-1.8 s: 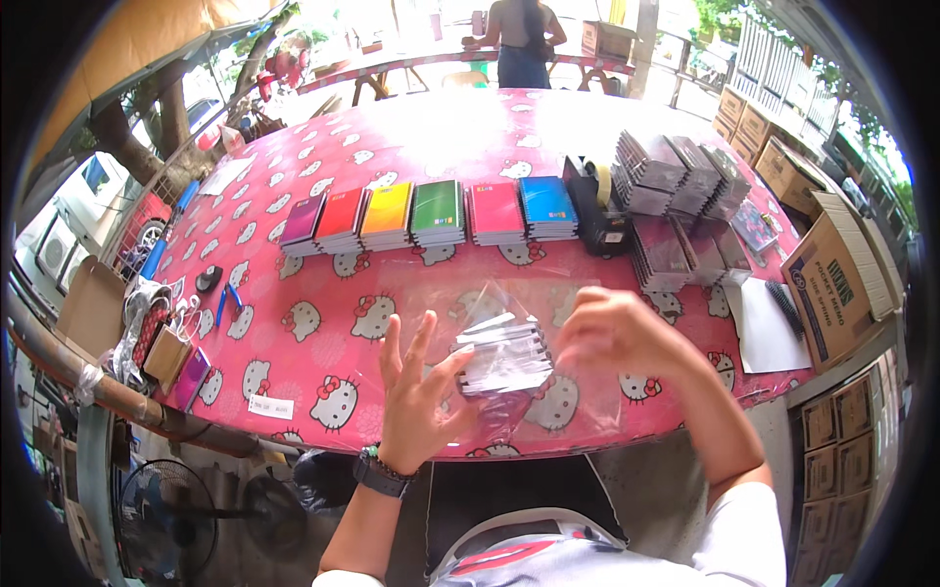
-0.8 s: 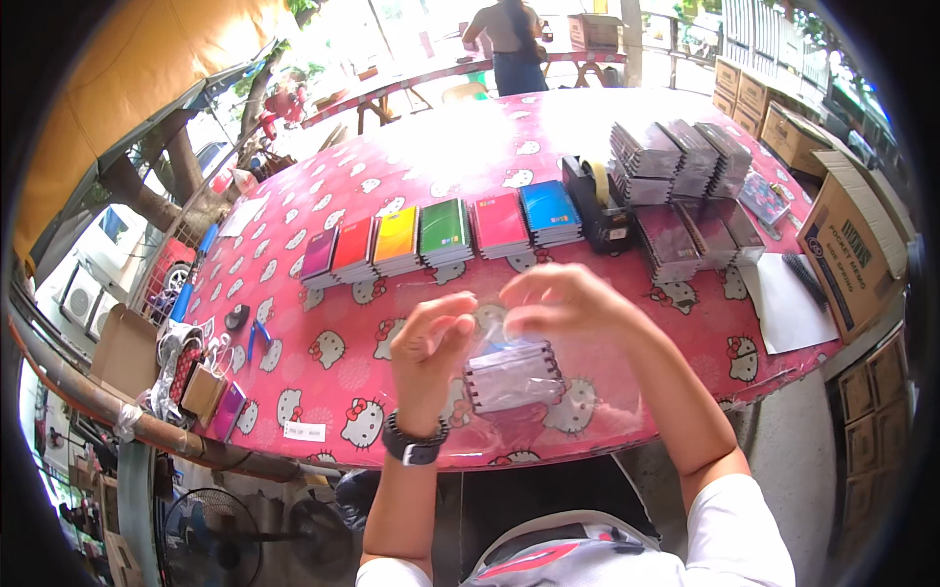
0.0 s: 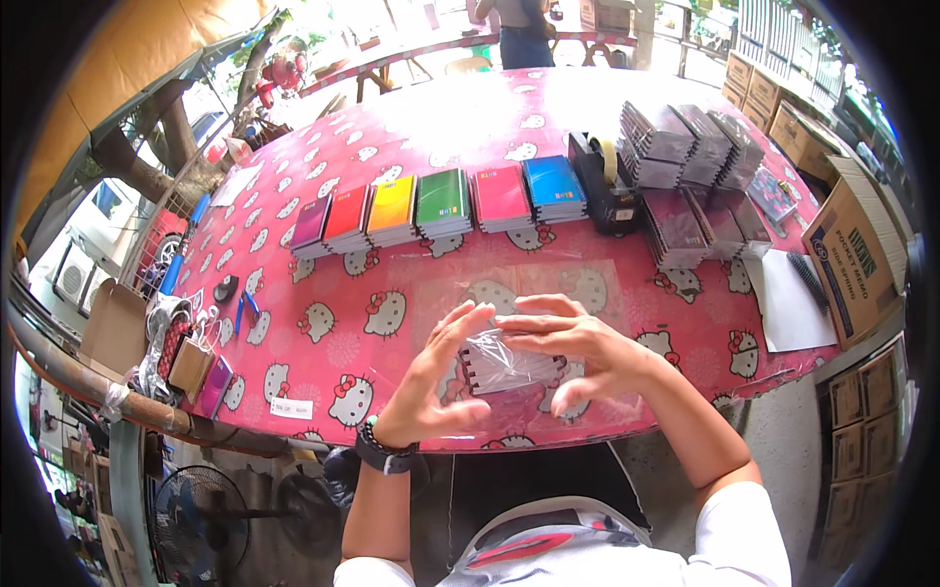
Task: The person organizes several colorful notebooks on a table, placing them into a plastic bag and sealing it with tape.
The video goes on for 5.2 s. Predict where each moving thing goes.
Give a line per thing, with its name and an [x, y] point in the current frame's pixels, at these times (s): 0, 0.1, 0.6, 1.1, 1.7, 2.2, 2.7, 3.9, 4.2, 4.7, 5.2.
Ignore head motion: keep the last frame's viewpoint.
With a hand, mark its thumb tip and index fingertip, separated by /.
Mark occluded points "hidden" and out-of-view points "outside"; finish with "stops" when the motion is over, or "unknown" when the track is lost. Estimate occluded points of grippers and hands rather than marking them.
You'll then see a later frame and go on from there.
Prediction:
plastic-wrapped notebook bundle: [511, 361] [507, 366] [507, 359] [508, 357] [508, 359] [513, 358] [513, 358] [538, 327] [643, 286] [736, 204] [735, 212]
strip of clear tape: hidden hidden hidden hidden [624, 181] [630, 216] [579, 255] hidden hidden hidden hidden
left hand: [498, 413]/[491, 317] [519, 410]/[502, 331] [494, 355]/[437, 300] [546, 409]/[527, 361] [552, 415]/[532, 359] [554, 414]/[535, 360] [554, 412]/[535, 358] [547, 344]/[516, 261] [609, 297]/[561, 234] [509, 384]/[481, 343] [386, 373]/[373, 358]
right hand: [540, 406]/[513, 357] [532, 396]/[514, 352] [514, 360]/[521, 323] [516, 320]/[504, 313] [627, 190]/[631, 197] [628, 215]/[627, 228] [600, 254]/[603, 275] [563, 354]/[577, 290] [636, 346]/[680, 270] [730, 217]/[745, 183] [658, 361]/[654, 356]

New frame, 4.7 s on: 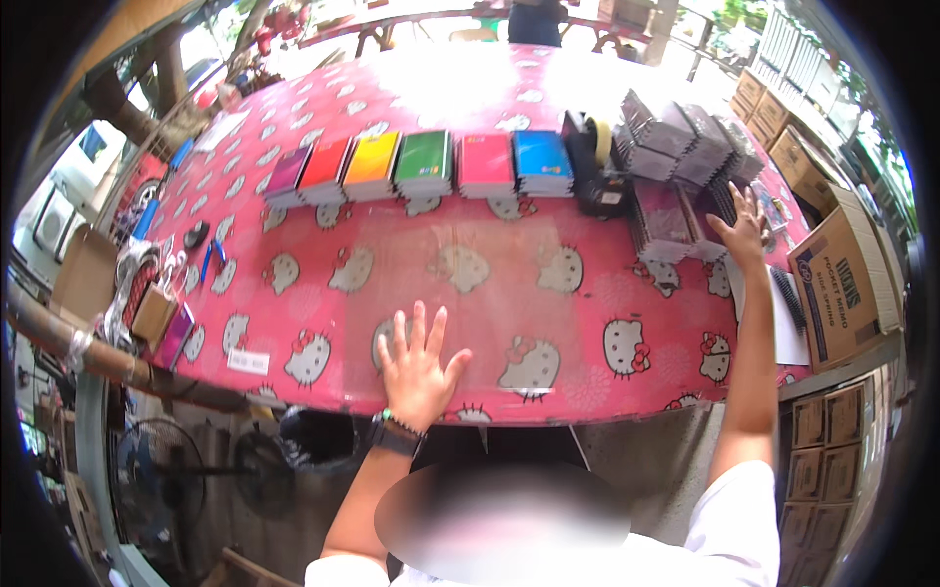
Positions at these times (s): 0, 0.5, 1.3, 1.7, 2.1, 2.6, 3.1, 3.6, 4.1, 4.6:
left hand: [468, 356]/[442, 312] [342, 334]/[331, 318] [385, 358]/[372, 339] [385, 363]/[371, 339] [212, 332]/[214, 327] [213, 289]/[219, 286] [121, 463]/[121, 456] [133, 452]/[135, 453] [156, 461]/[157, 464] [158, 462]/[159, 464]
right hand: [714, 217]/[735, 187] [625, 350]/[621, 344] [521, 320]/[518, 316] [301, 277]/[293, 273] [231, 320]/[226, 316] [311, 308]/[305, 302] [316, 313]/[308, 308] [220, 448]/[221, 439] [237, 492]/[241, 485] [239, 488]/[244, 481]

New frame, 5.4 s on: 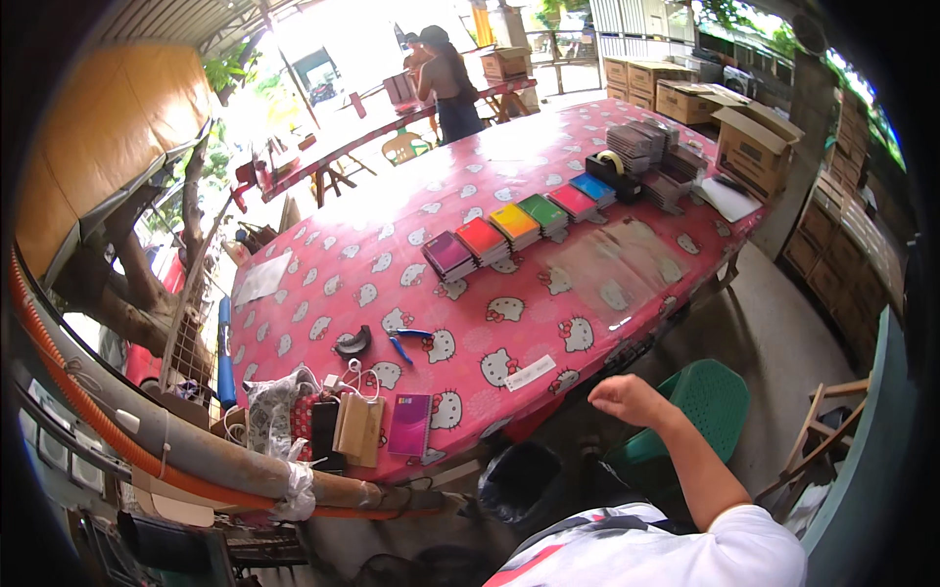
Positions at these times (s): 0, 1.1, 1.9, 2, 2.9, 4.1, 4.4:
purple spiral notebook: [445, 251] [472, 297] [555, 310] [549, 316] [527, 313] [534, 297] [525, 307]
red spiral notebook: [479, 236] [479, 236] [487, 220] [472, 225] [561, 299] [568, 290] [559, 298]
left hand: outside [486, 294]/[460, 275] [545, 304]/[541, 312] [540, 309]/[536, 317] [552, 303]/[528, 319] [561, 295]/[536, 300] [554, 303]/[528, 310]
right hand: [596, 405]/[593, 400] [484, 270]/[478, 265] [486, 243]/[475, 239] [483, 226]/[480, 223] [555, 254]/[547, 252] [521, 217]/[500, 213] [510, 209]/[509, 204]

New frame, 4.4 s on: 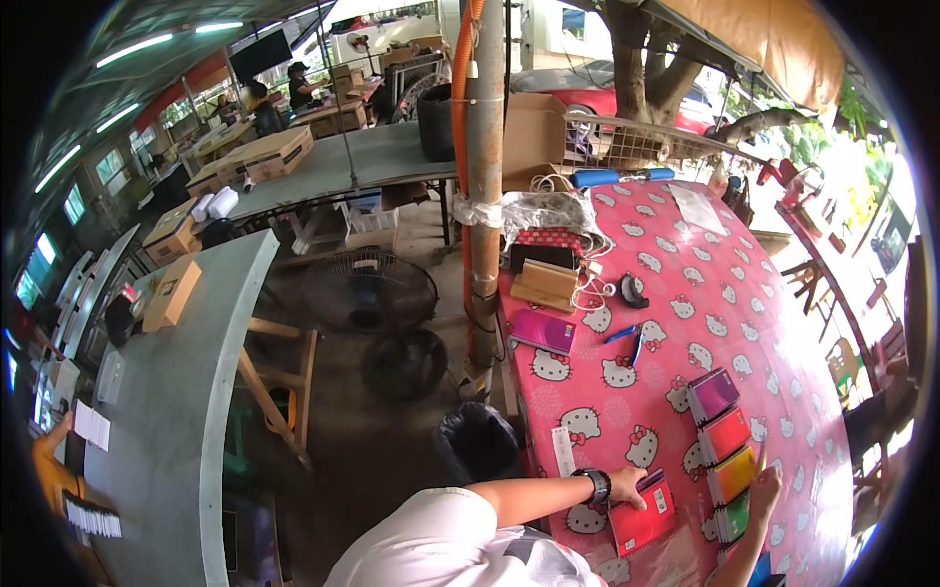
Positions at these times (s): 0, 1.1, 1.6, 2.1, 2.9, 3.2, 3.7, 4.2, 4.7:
red spiral notebook: [643, 515] [663, 492] hidden hidden hidden hidden hidden hidden hidden
yellow spiral notebook: [758, 462] [663, 530] [695, 533] [680, 515] [665, 522] hidden hidden hidden hidden
green spiral notebook: [733, 518] [733, 518] [733, 518] [741, 507] [666, 513] [667, 530] [653, 519] [644, 518] [653, 492]
pink spiral notebook: [755, 549] [755, 549] [755, 549] [755, 549] [755, 549] [755, 549] [755, 549] [743, 547] [649, 525]
left hand: [641, 510]/[645, 483] [646, 520]/[642, 479] [642, 539]/[666, 513] [645, 506]/[648, 495] [654, 508]/[657, 495] [652, 529]/[679, 500] [652, 522]/[663, 503] [651, 508]/[647, 503] [647, 518]/[651, 496]
right hand: [760, 479]/[765, 476] [641, 530]/[672, 528] [646, 535]/[676, 522] [732, 518]/[742, 533] [640, 523]/[662, 517] [650, 542]/[686, 535] [661, 542]/[693, 525] [744, 556]/[749, 549] [734, 553]/[745, 552]

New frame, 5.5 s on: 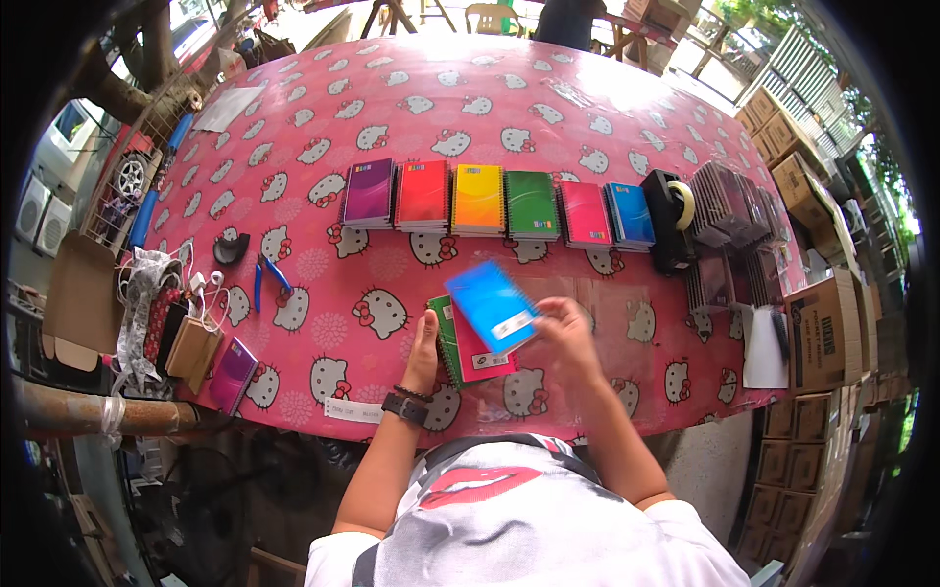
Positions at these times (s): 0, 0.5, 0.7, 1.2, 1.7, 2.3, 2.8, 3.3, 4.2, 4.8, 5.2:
pink spiral notebook: [482, 352] [470, 297] [468, 292] hidden hidden hidden hidden hidden hidden hidden hidden
blue spiral notebook: [492, 307] [500, 347] [487, 355] [518, 373] [531, 366] [591, 348] [578, 342] [576, 344] [585, 334] [590, 344] [586, 346]
clear plastic wrapping sheet: [558, 352] [558, 352] [558, 352] [558, 352] [558, 352] [558, 352] [569, 341] [573, 340] [563, 336] stops
left hand: [439, 317]/[452, 314] [420, 306]/[458, 306] [427, 307]/[458, 307] [488, 383]/[485, 318] [516, 377]/[504, 321] [572, 349]/[554, 332] [546, 346]/[508, 326] [534, 348]/[517, 334] [572, 348]/[517, 320] [562, 343]/[528, 315] [563, 345]/[529, 317]
right hand: [537, 318]/[543, 301] [526, 308]/[516, 281] [466, 309]/[462, 277] [519, 385]/[530, 324] [521, 381]/[539, 324] [621, 318]/[625, 306] [617, 316]/[620, 315] [622, 311]/[622, 311] [579, 391]/[571, 366] [583, 335]/[584, 308] [588, 352]/[598, 324]

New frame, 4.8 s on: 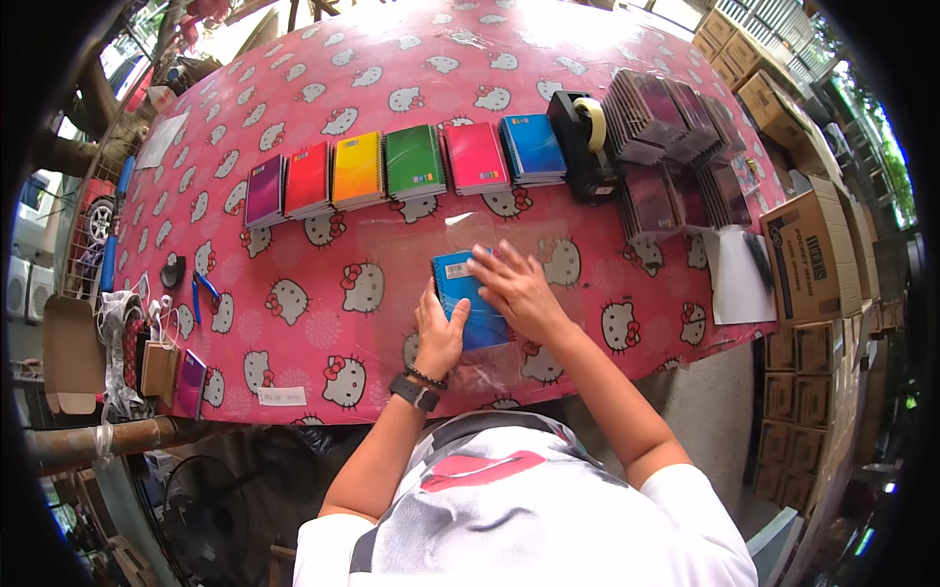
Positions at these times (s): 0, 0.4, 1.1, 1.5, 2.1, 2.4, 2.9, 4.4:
clear plastic wrapping sheet: [467, 299] [465, 299] [468, 307] [463, 304] [438, 299] [470, 303] [476, 302] [484, 302]
left hand: [467, 300]/[432, 276] [469, 302]/[433, 277] [456, 299]/[441, 283] [424, 302]/[408, 279] [406, 322]/[400, 313] [465, 305]/[440, 284] [456, 369]/[457, 339] [490, 331]/[479, 277]
right hand: [485, 289]/[481, 258] [497, 305]/[512, 272] [497, 319]/[503, 270] [487, 319]/[485, 273] [475, 323]/[471, 290] [450, 298]/[470, 300] [466, 290]/[474, 295] [613, 188]/[618, 182]

